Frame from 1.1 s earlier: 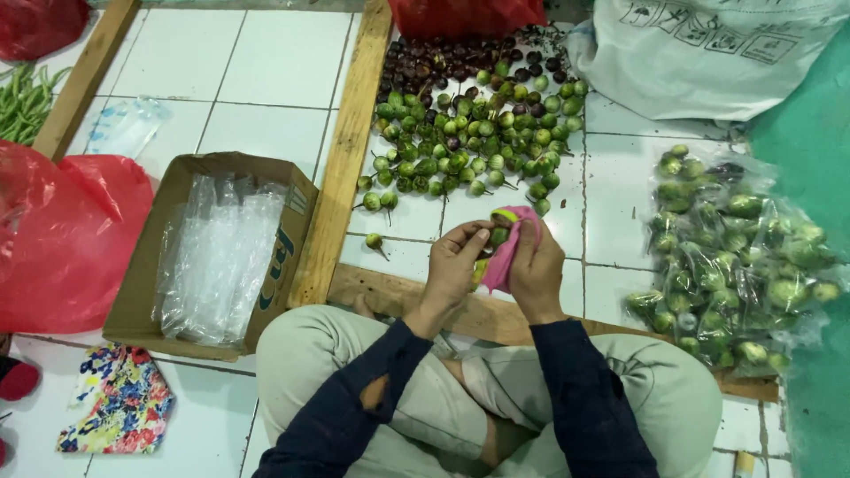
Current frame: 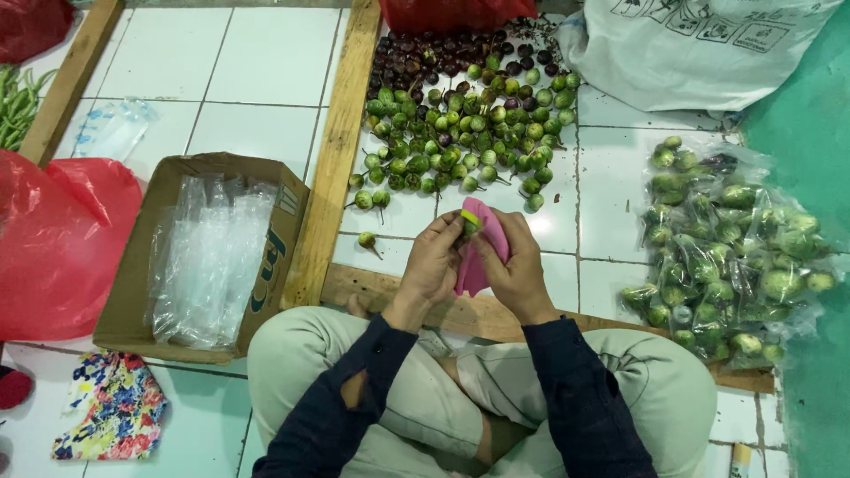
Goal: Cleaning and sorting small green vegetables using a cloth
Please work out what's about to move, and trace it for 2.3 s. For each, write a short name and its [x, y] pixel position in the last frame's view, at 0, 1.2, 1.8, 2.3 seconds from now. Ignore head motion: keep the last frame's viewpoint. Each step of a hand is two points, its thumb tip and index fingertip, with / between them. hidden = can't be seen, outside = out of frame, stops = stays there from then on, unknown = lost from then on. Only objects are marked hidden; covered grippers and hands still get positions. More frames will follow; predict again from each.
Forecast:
pink cloth with yellow trim: [481, 246] [511, 248] [477, 243] [518, 235]
small round green eggplant: [469, 230] [495, 237] [491, 234] [487, 231]
left hand: [462, 219]/[466, 213] [503, 248]/[499, 218] [473, 230]/[481, 228] [489, 238]/[482, 208]
right hand: [474, 235]/[480, 210] [512, 211]/[498, 222] [472, 229]/[479, 215] [508, 203]/[513, 213]

